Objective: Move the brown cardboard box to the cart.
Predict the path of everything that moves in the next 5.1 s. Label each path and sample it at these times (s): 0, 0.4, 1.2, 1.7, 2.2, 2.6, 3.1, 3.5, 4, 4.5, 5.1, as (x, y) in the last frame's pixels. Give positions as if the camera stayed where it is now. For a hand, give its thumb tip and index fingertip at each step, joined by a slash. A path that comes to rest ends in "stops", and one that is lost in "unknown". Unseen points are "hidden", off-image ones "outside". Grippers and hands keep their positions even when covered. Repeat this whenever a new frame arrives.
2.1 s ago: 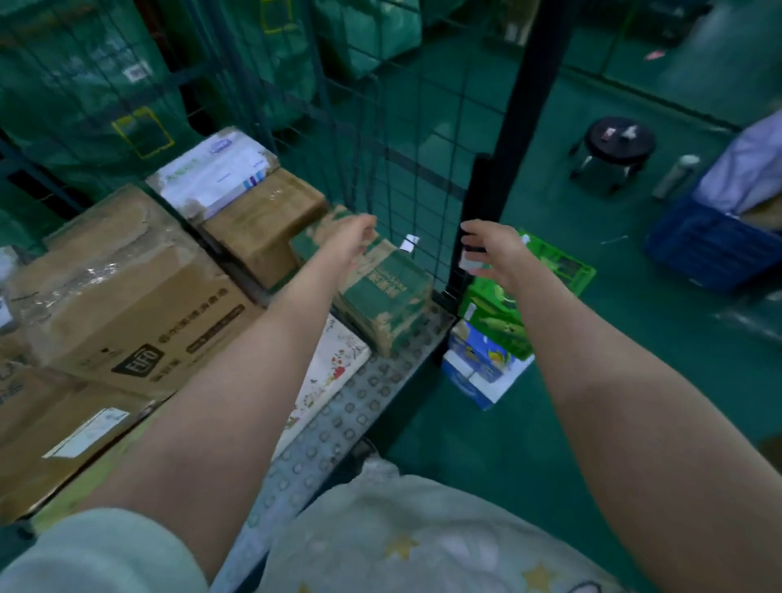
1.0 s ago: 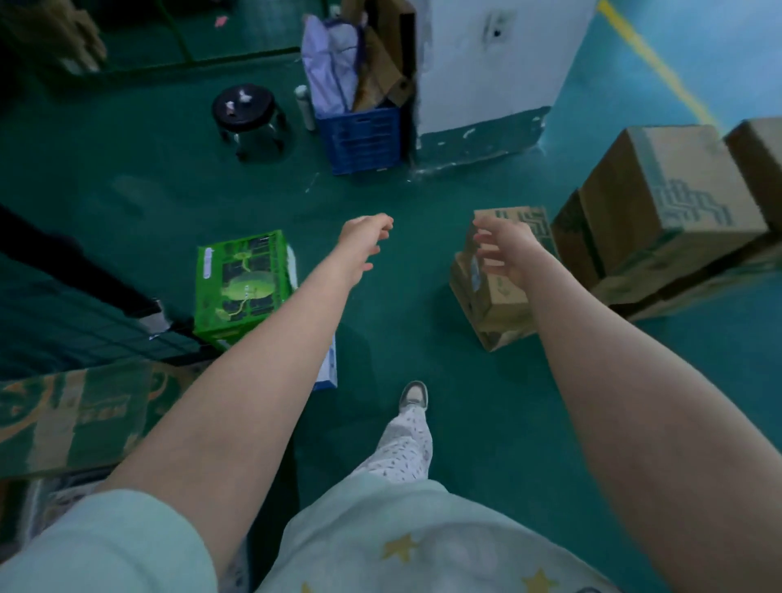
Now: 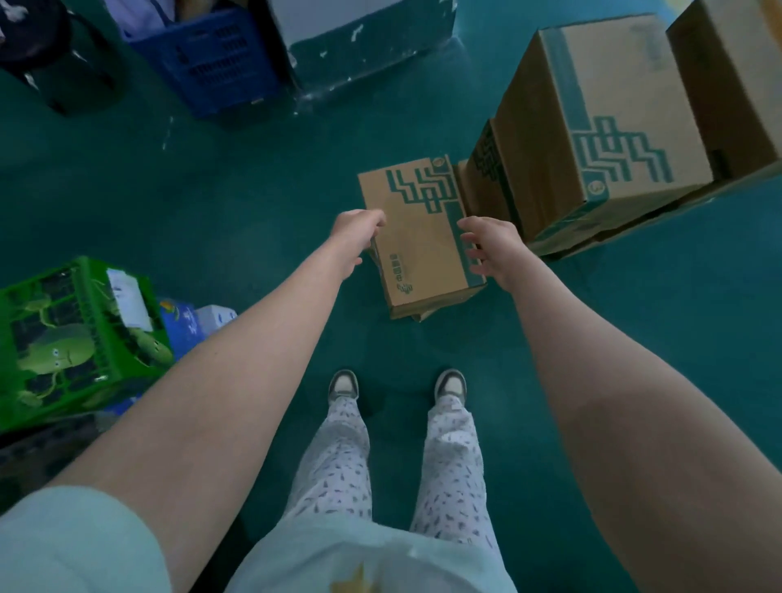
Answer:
brown cardboard box with green stripe and pattern: (422, 237) (422, 237) (416, 233) (363, 186) (206, 222) outside outside outside outside outside hidden
left hand: (383, 223)/(386, 221) (405, 257)/(406, 255) (404, 279)/(381, 276) (353, 249)/(324, 249) (194, 307)/(176, 309) outside outside outside outside outside outside
right hand: (459, 223)/(461, 224) (473, 244)/(472, 242) (454, 261)/(468, 247) (418, 206)/(433, 189) (286, 226)/(308, 198) (96, 356)/(134, 295) outside outside outside outside outside

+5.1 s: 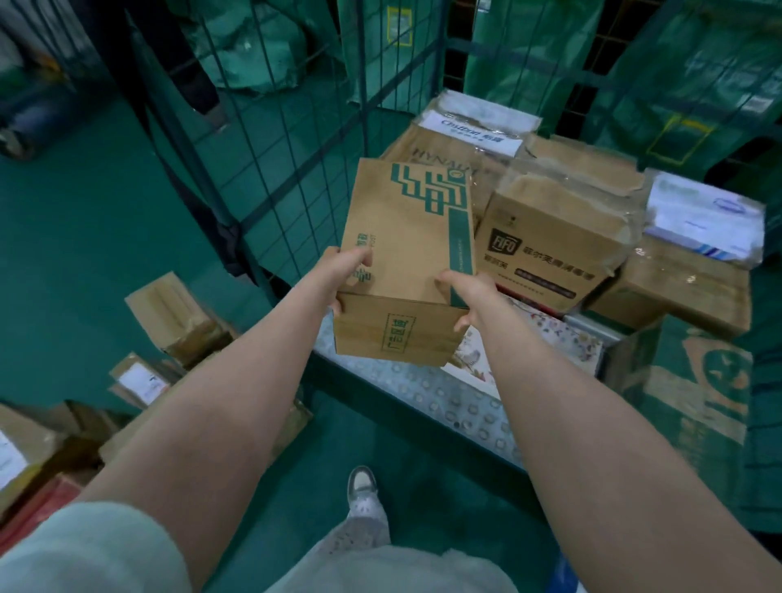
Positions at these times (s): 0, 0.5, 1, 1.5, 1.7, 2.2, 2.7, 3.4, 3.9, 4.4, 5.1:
brown cardboard box with green stripe and pattern: (406, 253) (375, 224) (391, 224) (376, 227) (376, 227) (372, 228) (364, 215) (364, 215) (364, 215) (364, 215) hidden
left hand: (369, 262)/(350, 256) (344, 245)/(334, 239) (359, 243)/(351, 238) (350, 237)/(335, 243) (347, 236)/(331, 239) (344, 243)/(323, 236) (358, 199)/(349, 201) (413, 150)/(413, 157) (490, 200)/(493, 205) (604, 369)/(606, 374) outside
right hand: (436, 275)/(461, 280) (405, 253)/(427, 262) (406, 263)/(424, 269) (373, 274)/(388, 277) (371, 273)/(386, 276) (368, 271)/(386, 277) (397, 233)/(395, 238) (456, 179)/(457, 171) (531, 239)/(537, 240) (647, 466)/(649, 457) outside

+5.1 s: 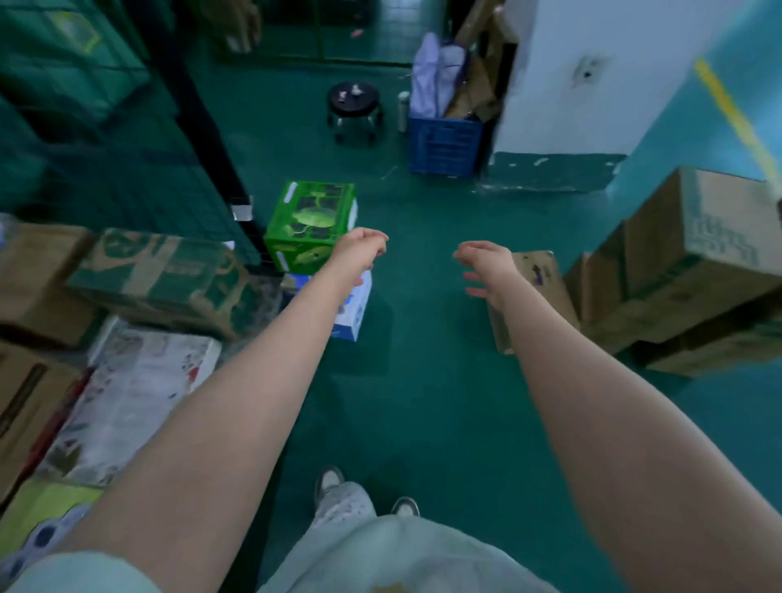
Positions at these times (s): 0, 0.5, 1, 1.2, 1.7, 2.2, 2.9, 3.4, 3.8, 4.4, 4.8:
brown cardboard box with barcode and blue arrow: (535, 297) (535, 297) (535, 297) (535, 297) (535, 297) (530, 293) (537, 270) (542, 226) (508, 236) (409, 297) (321, 344)
left hand: (381, 247)/(389, 241) (516, 211)/(527, 208) (564, 204)/(571, 203) (565, 220)/(571, 220) (550, 280)/(551, 278) (531, 321)/(506, 319) (531, 277)/(515, 278) (542, 224)/(521, 227) (510, 228)/(484, 239) (412, 316)/(384, 335) (312, 382)/(288, 405)
right hand: (455, 254)/(457, 250) (576, 236)/(575, 235) (609, 229)/(608, 232) (610, 241)/(608, 242) (580, 294)/(580, 296) (565, 318)/(581, 320) (568, 284)/(581, 291) (579, 224)/(592, 229) (545, 215)/(556, 221) (436, 252)/(445, 242) (335, 286)/(348, 267)

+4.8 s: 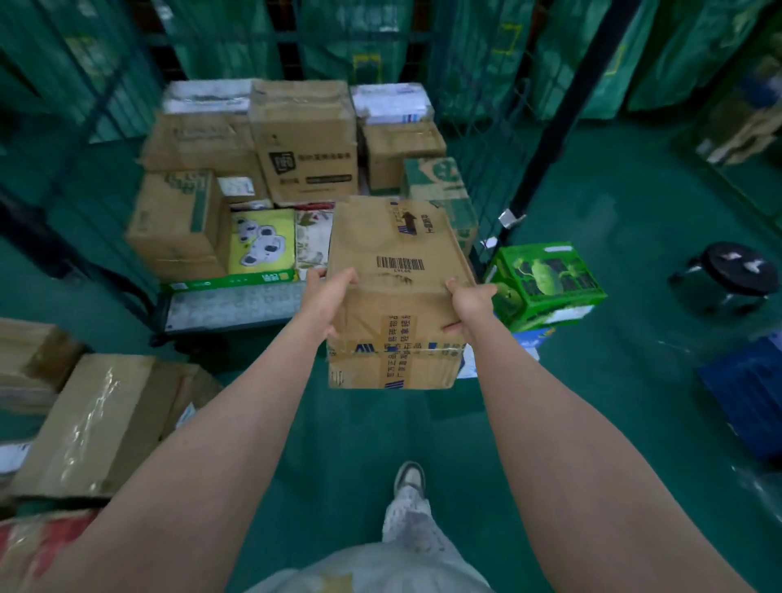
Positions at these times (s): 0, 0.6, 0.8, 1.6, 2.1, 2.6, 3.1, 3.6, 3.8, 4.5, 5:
brown cardboard box with barcode and blue arrow: (396, 289) (339, 223) (316, 216) (250, 189) (254, 191) (250, 201) (249, 200) (251, 209) stops
left hand: (355, 278)/(338, 274) (302, 216)/(285, 221) (277, 205)/(261, 212) (207, 177)/(198, 185) (225, 199)/(211, 208) (229, 218)/(199, 225) (227, 221)/(198, 224) (233, 167)/(225, 170) (242, 148)/(244, 150) (343, 169)/(350, 174) (441, 212)/(451, 216)
right hand: (447, 278)/(477, 290) (380, 203)/(407, 206) (353, 193)/(377, 197) (280, 178)/(302, 185) (278, 210)/(304, 212) (270, 237)/(295, 234) (268, 231)/(293, 228) (260, 178)/(274, 178) (273, 164)/(284, 168) (383, 202)/(385, 203) (479, 259)/(479, 259)

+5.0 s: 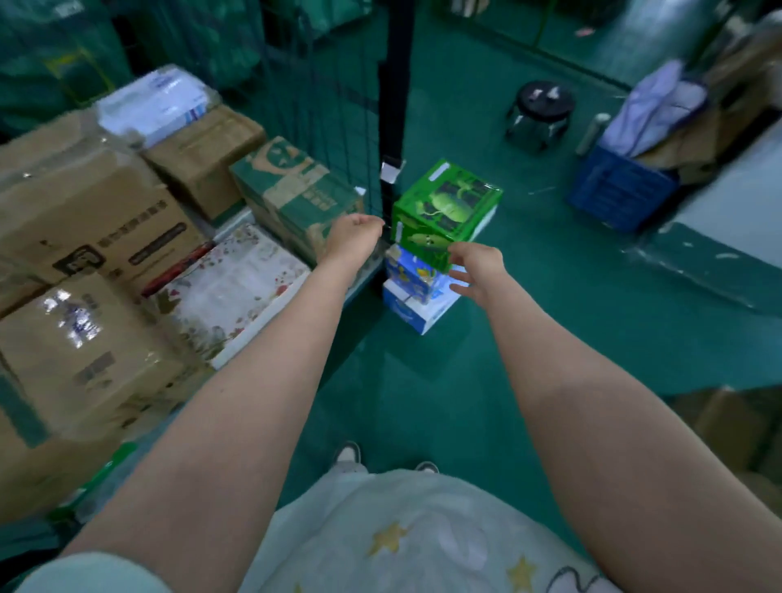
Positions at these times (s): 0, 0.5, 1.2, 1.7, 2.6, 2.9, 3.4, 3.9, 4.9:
brown cardboard box with green pattern and QR code: hidden outside outside outside outside outside outside outside (654, 343)
left hand: (379, 228)/(388, 224) (481, 240)/(492, 243) (698, 395)/(716, 406) outside outside outside outside outside (708, 408)/(651, 405)
right hand: (449, 252)/(448, 252) (537, 295)/(533, 294) (741, 501)/(734, 496) outside outside outside outside outside (755, 363)/(740, 344)

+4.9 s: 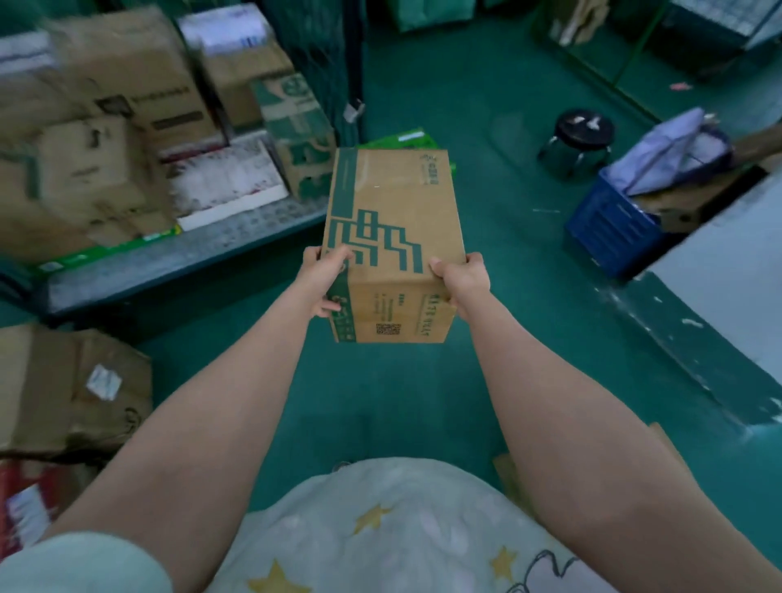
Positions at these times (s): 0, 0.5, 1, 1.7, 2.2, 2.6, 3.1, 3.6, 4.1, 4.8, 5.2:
brown cardboard box with green pattern and QR code: (393, 238) (268, 202) (227, 143) (180, 132) (180, 148) (181, 153) (179, 150) (180, 158) stops
left hand: (354, 255)/(336, 254) (218, 215)/(206, 220) (186, 139)/(174, 150) (129, 110)/(128, 126) (144, 133)/(140, 159) (161, 146)/(146, 163) (156, 137)/(141, 151) (137, 88)/(134, 102) (138, 78)/(140, 92) (167, 95)/(170, 97) (200, 115)/(204, 119)
right hand: (432, 257)/(452, 257) (297, 201)/(319, 198) (250, 123)/(273, 125) (191, 108)/(208, 111) (191, 131)/(206, 132) (202, 160)/(209, 153) (195, 144)/(208, 143) (185, 94)/(198, 101) (196, 79)/(208, 88) (240, 132)/(236, 131) (263, 160)/(252, 152)

